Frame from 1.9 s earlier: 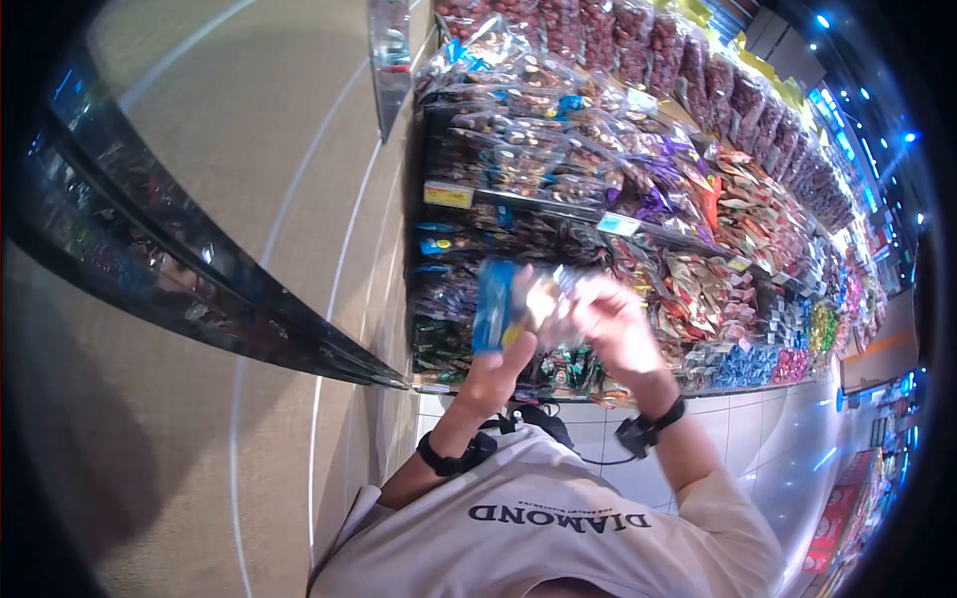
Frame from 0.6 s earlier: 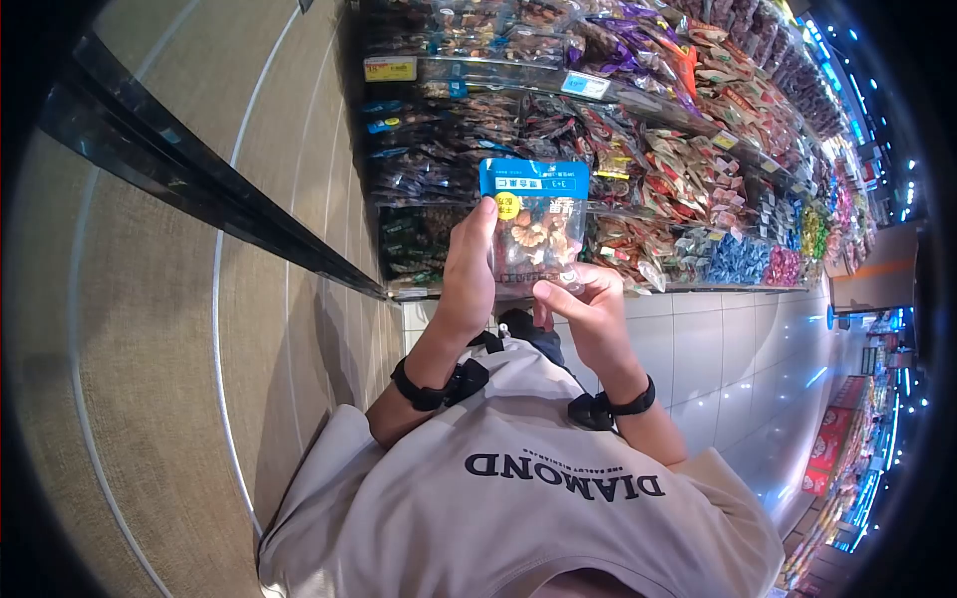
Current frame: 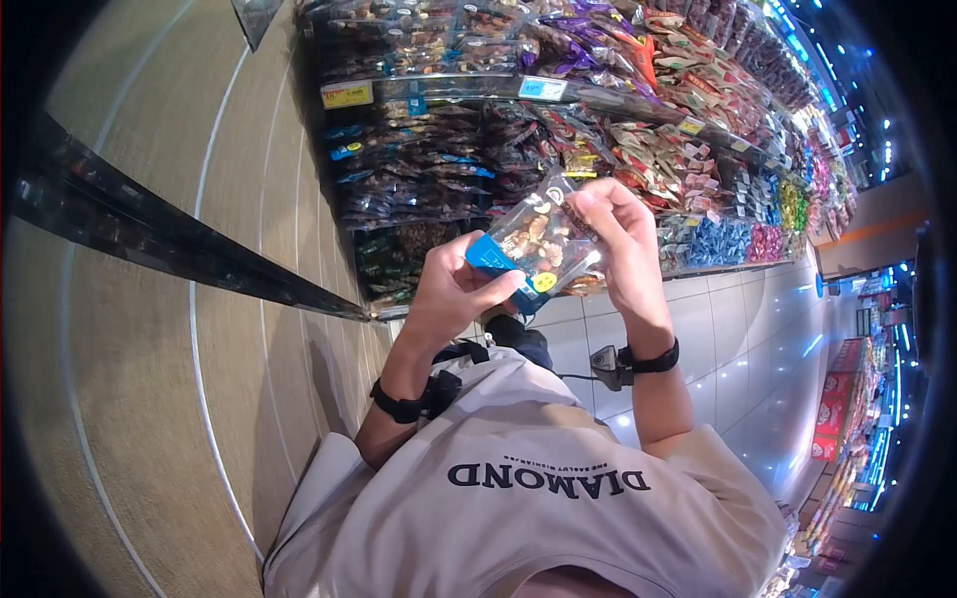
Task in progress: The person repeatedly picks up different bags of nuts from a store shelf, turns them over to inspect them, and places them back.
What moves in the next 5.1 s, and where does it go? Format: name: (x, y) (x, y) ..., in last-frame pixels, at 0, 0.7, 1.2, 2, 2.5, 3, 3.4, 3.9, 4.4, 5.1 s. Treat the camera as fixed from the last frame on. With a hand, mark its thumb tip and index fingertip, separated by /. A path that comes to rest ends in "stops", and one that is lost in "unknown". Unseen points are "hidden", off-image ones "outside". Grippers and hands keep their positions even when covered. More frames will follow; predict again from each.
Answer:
clear nut bag with blue strip: (535, 247) (334, 51) (327, 52) hidden hidden hidden hidden hidden hidden hidden
clear nut bag with blue strip: hidden hidden hidden hidden (377, 0) (458, 194) (500, 231) (505, 233) (509, 209) (483, 233)
left hand: (520, 277)/(518, 254) (490, 247)/(502, 250) (479, 236)/(493, 238) (479, 234)/(491, 238) (477, 235)/(489, 237) (424, 213)/(443, 177) (480, 240)/(486, 213) (495, 248)/(504, 211) (494, 232)/(468, 197) (446, 230)/(456, 246)
right hand: (578, 206)/(577, 200) (338, 51)/(334, 32) (340, 53)/(331, 39) (368, 18)/(367, 8) outside (515, 183)/(519, 185) (547, 232)/(549, 221) (527, 303)/(522, 295) (562, 208)/(565, 208) (471, 178)/(473, 188)

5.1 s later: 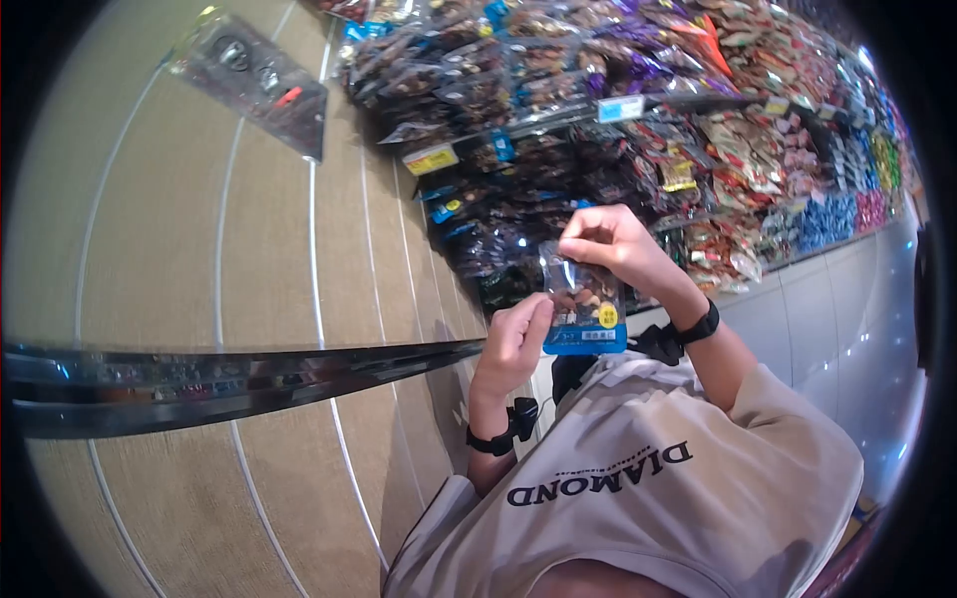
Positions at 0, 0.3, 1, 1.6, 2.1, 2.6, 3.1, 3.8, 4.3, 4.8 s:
clear nut bag with blue strip: (583, 299) (574, 282) (379, 96) (367, 97) (377, 97) hidden hidden hidden hidden hidden
clear nut bag with blue strip: hidden hidden hidden hidden hidden (370, 65) (389, 62) (548, 279) (568, 280) (566, 284)
left hand: (549, 303)/(561, 309) (531, 287)/(555, 285) (541, 278)/(570, 282) (544, 277)/(569, 279) (543, 276)/(567, 279) (546, 277)/(569, 282) (541, 275)/(563, 277) (522, 274)/(553, 252) (527, 276)/(579, 275) (515, 271)/(552, 248)
right hand: (564, 248)/(569, 256) (574, 262)/(582, 243) (399, 99)/(391, 92) (401, 114)/(394, 106) (418, 102)/(411, 102) (411, 69)/(383, 58) (420, 46)/(424, 44) (580, 248)/(573, 241) (601, 243)/(591, 240) (600, 296)/(589, 296)

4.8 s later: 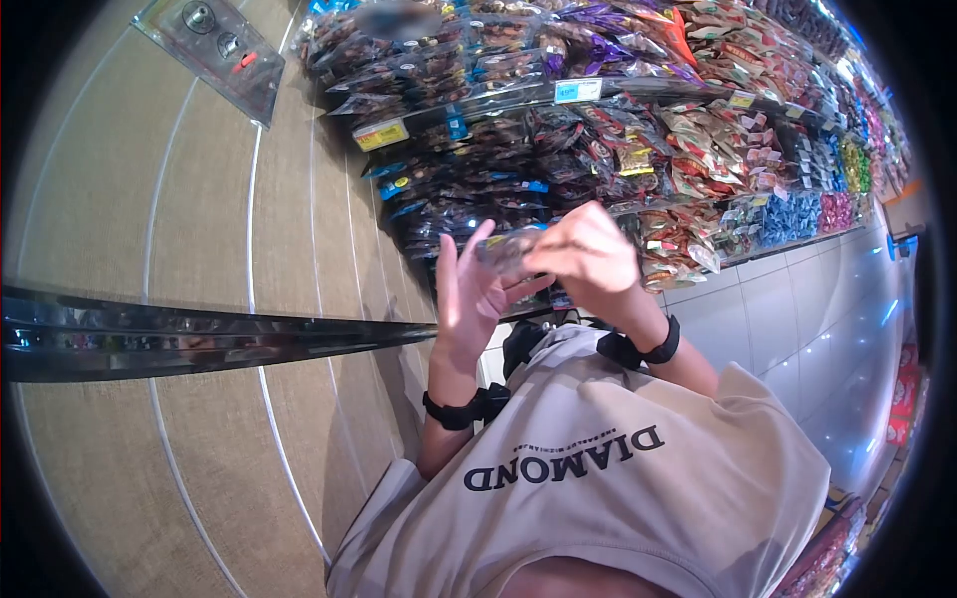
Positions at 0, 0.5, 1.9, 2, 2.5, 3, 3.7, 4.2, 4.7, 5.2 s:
clear nut bag with blue strip: (511, 254) (491, 265) (333, 42) (333, 44) (327, 50) (324, 40) (330, 39) (334, 45) stops
left hand: (458, 240)/(499, 221) (502, 266)/(440, 203) (437, 247)/(448, 242) (433, 247)/(444, 243) (429, 244)/(443, 245) (430, 245)/(442, 246) (440, 247)/(451, 246) stops
right hand: (548, 265)/(536, 263) (528, 256)/(538, 225) (384, 42)/(370, 37) (384, 43)/(372, 40) (369, 50)/(365, 46) (357, 40)/(353, 35) (356, 33)/(351, 34) (375, 40)/(366, 37) (390, 49)/(371, 46) (386, 38)/(370, 39)

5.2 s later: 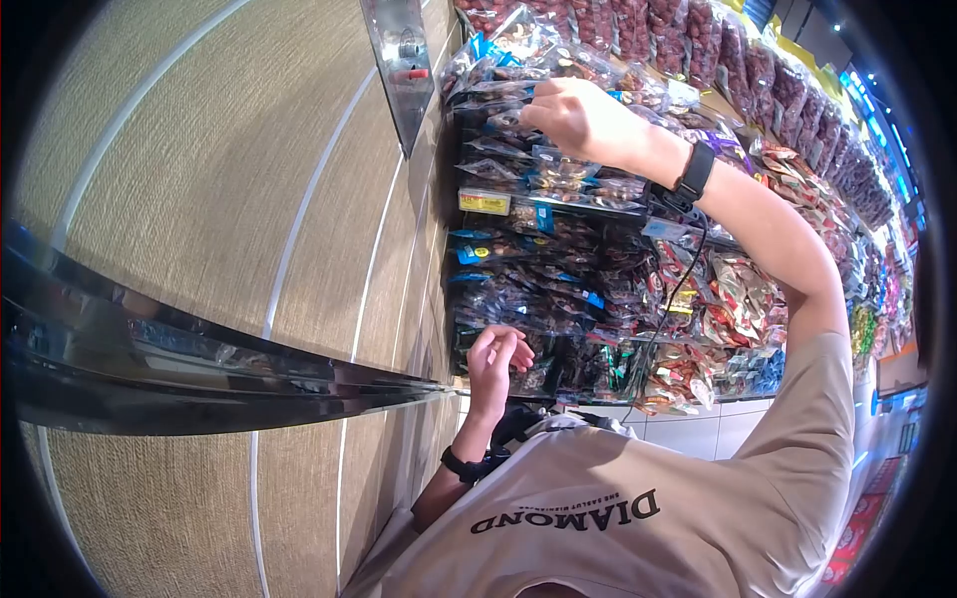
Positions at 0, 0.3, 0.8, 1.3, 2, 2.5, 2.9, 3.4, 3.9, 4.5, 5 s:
clear nut bag with blue strip: hidden hidden hidden hidden (577, 70) (669, 72) (602, 259) (590, 312) (649, 340) (688, 276) (592, 75)
left hand: (512, 333)/(521, 337) (513, 334)/(522, 337) (515, 336)/(524, 340) (539, 349)/(540, 351) (571, 393)/(572, 384) (558, 373)/(559, 358) (611, 315)/(601, 258) (553, 272)/(576, 281) (623, 343)/(626, 334) (648, 351)/(652, 340) (619, 330)/(627, 334)
right hand: (548, 126)/(536, 120) (541, 124)/(529, 118) (522, 132)/(531, 124) (661, 44)/(664, 46) (590, 90)/(589, 78) (711, 90)/(715, 100) (645, 276)/(645, 287) (632, 348)/(630, 348) (695, 349)/(692, 354) (721, 279)/(722, 258) (607, 74)/(608, 59)

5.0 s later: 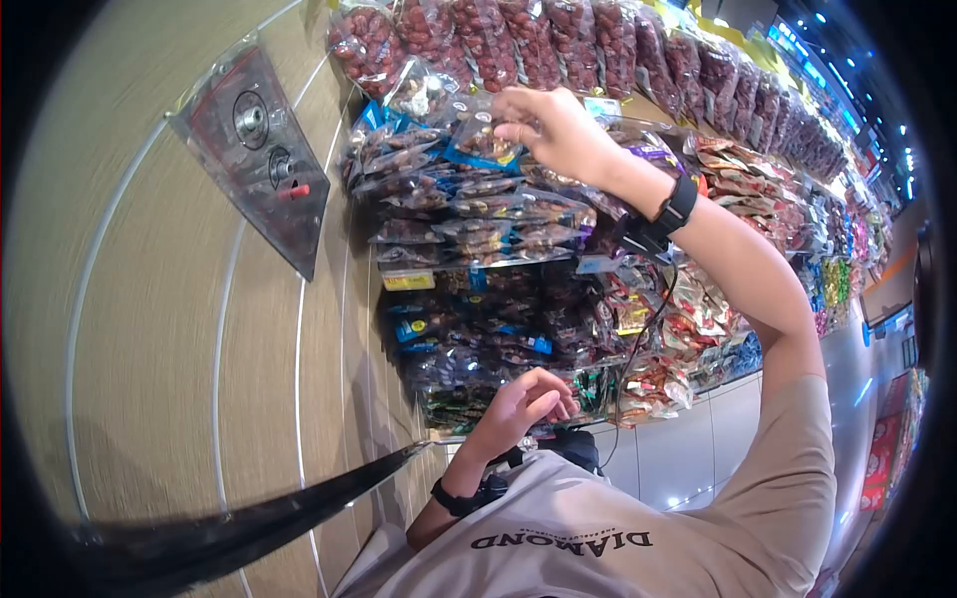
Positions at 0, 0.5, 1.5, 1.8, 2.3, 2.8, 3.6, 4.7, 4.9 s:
clear nut bag with blue strip: hidden hidden (474, 118) (481, 103) (592, 379) (637, 442) (523, 73) (478, 89) (481, 97)
left hand: (556, 393)/(567, 393) (523, 364)/(535, 365) (530, 368)/(543, 371) (538, 376)/(550, 378) (549, 405)/(574, 374) (615, 485)/(615, 487) (566, 432)/(573, 427) (550, 412)/(559, 404) (550, 411)/(559, 403)
right hand: (500, 131)/(499, 111) (497, 139)/(499, 129) (498, 108)/(501, 98) (523, 91)/(532, 88) (644, 383)/(647, 388) (673, 412)/(668, 416) (559, 64)/(566, 55) (506, 86)/(513, 81) (511, 92)/(518, 86)

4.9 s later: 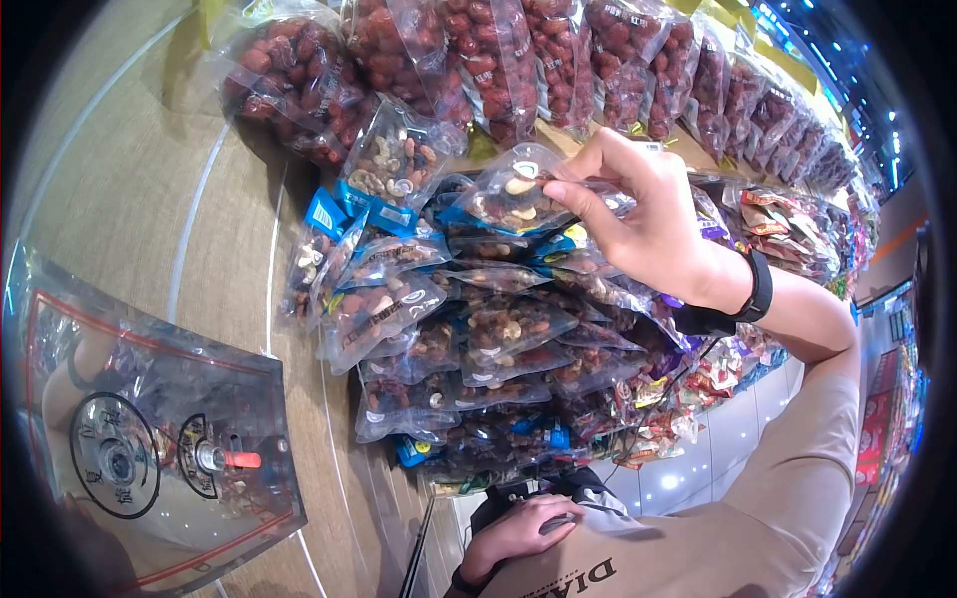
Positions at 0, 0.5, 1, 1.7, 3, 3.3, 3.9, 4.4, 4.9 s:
clear nut bag with blue strip: (508, 194) (492, 219) hidden hidden hidden hidden hidden hidden hidden
clear nut bag with blue strip: hidden hidden (481, 229) (717, 397) (634, 572) (688, 535) (512, 168) (497, 158) (482, 164)
left hand: (574, 525)/(582, 512) (575, 528)/(584, 514) (580, 538)/(592, 517) (579, 547)/(592, 523) (623, 570)/(638, 547) (598, 555)/(614, 534) (578, 510)/(583, 497) (559, 495)/(563, 482) (553, 492)/(558, 480)
right hand: (561, 189)/(575, 177) (554, 224)/(554, 212) (527, 227)/(536, 211) (781, 364)/(786, 369) (659, 563)/(666, 550) (719, 531)/(729, 512) (540, 160)/(570, 140) (527, 155)/(544, 132) (516, 161)/(535, 136)

